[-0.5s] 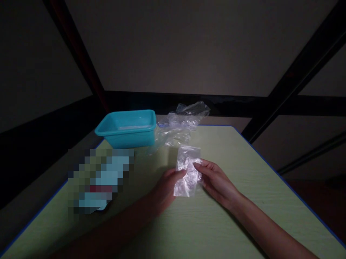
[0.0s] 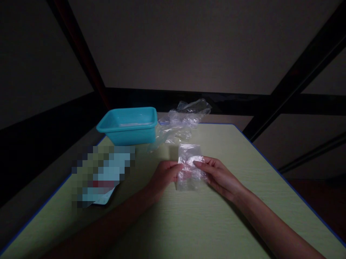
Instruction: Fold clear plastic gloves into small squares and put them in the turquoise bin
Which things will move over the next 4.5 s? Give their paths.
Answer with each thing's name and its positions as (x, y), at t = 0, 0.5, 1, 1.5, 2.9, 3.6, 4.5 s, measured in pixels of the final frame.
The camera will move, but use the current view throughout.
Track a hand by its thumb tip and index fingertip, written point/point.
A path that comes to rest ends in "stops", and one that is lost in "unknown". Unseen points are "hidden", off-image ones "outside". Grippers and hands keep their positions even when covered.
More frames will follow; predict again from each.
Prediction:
left hand: (188, 166)/(189, 170) (187, 165)/(188, 169) (186, 165)/(186, 166) (182, 165)/(183, 166) (187, 170)/(191, 161) (182, 168)/(186, 160) (185, 170)/(186, 152)
right hand: (193, 163)/(190, 164) (193, 165)/(191, 165) (195, 165)/(194, 164) (197, 166)/(194, 166) (199, 159)/(209, 156) (193, 168)/(192, 161) (194, 174)/(190, 152)

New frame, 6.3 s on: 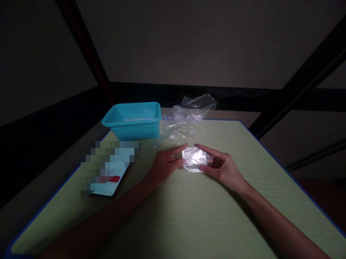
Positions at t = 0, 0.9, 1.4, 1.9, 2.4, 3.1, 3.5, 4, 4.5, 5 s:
folded clear plastic glove: (196, 159) (195, 160) (194, 158) (197, 155) (195, 156) (196, 153) (197, 153) (201, 150) (227, 131) (232, 128)
turquoise plastic bin: (134, 121) (134, 121) (134, 121) (134, 121) (134, 121) (134, 121) (134, 121) (134, 116) (160, 120) (179, 137)
left hand: (186, 161)/(186, 145) (188, 165)/(190, 154) (189, 166)/(188, 145) (189, 164)/(182, 138) (192, 158)/(185, 164) (161, 135)/(160, 136) (144, 126)/(137, 127) (140, 125)/(140, 124) (167, 136)/(168, 144) (179, 156)/(182, 159)
right hand: (197, 168)/(193, 146) (198, 168)/(192, 154) (198, 167)/(194, 144) (199, 164)/(196, 142) (197, 165)/(193, 151) (197, 159)/(197, 147) (197, 159)/(198, 147) (201, 155)/(202, 143) (227, 138)/(234, 128) (232, 136)/(240, 124)

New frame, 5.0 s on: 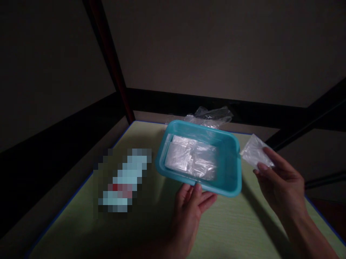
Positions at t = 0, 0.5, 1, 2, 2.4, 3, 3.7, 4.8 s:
folded clear plastic glove: (256, 153) (245, 145) (183, 152) (184, 155) (184, 157) (183, 156) (135, 120) (151, 129)
turquoise plastic bin: (198, 158) (202, 162) (204, 163) (206, 163) (206, 163) (207, 164) (144, 117) (157, 130)
clear plastic glove: (191, 144) (191, 144) (191, 144) (191, 144) (191, 144) (191, 144) (191, 144) (215, 149)
left hand: (201, 183)/(200, 182) (203, 187)/(205, 182) (204, 187)/(207, 183) (206, 184)/(208, 183) (206, 183)/(204, 182) (205, 181)/(205, 177) (148, 128)/(149, 130) (158, 135)/(160, 139)
right hand: (257, 163)/(266, 150) (245, 157)/(251, 142) (190, 157)/(185, 150) (195, 152)/(188, 142) (207, 153)/(199, 141) (202, 167)/(192, 156) (203, 163)/(196, 160) (216, 159)/(213, 146)

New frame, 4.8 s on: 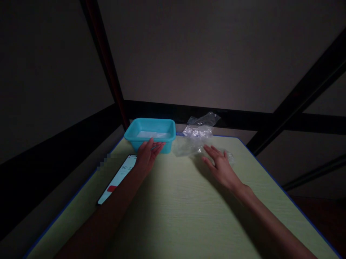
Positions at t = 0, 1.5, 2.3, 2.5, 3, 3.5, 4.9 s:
clear plastic glove: (201, 149) (212, 202) (201, 200) (200, 200) (198, 207) (197, 207) (199, 212)
clear plastic glove: hidden hidden (195, 152) (195, 152) (190, 152) (192, 115) (190, 133)
right hand: (202, 158)/(201, 148) (276, 208)/(219, 170) (203, 180)/(200, 164) (200, 180)/(198, 165) (200, 159)/(200, 150) (197, 130)/(193, 111) (201, 180)/(197, 170)

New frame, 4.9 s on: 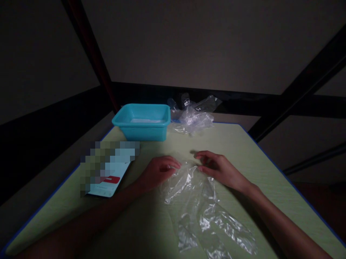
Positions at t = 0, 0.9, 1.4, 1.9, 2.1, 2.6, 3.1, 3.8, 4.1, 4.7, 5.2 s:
clear plastic glove: (195, 200) (191, 192) (196, 188) (201, 191) (198, 182) (196, 173) (195, 173) (194, 176) (197, 185) (192, 184) (192, 184)
left hand: (174, 171)/(181, 170) (170, 164)/(173, 152) (166, 163)/(168, 150) (178, 180)/(187, 172) (183, 192)/(192, 181) (180, 187)/(187, 176) (182, 185)/(187, 175) (180, 186)/(186, 176) (174, 188)/(188, 172) (179, 182)/(179, 161) (179, 184)/(178, 161)
right hand: (198, 167)/(194, 157) (217, 188)/(196, 156) (218, 169)/(212, 144) (204, 179)/(204, 179) (203, 225)/(191, 215) (191, 202)/(185, 205) (192, 186)/(186, 187) (209, 186)/(201, 172) (217, 172)/(212, 166) (186, 197)/(184, 162) (187, 200)/(184, 162)

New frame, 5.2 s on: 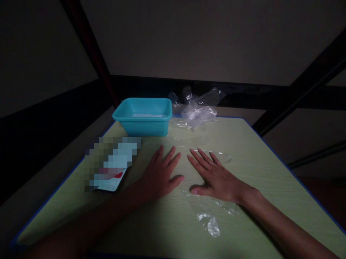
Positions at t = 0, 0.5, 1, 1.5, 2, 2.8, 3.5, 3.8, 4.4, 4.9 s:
clear plastic glove: (195, 178) (196, 179) (197, 177) (203, 181) (198, 180) (197, 180) (199, 179) (207, 151) (207, 164) (200, 172)
right hand: (190, 194)/(187, 157) (198, 193)/(195, 159) (208, 180)/(212, 155) (226, 183)/(217, 154) (198, 153)/(192, 142) (198, 154)/(192, 142) (203, 143)/(206, 144) (214, 119)/(216, 121) (236, 200)/(231, 205) (221, 207)/(216, 190)

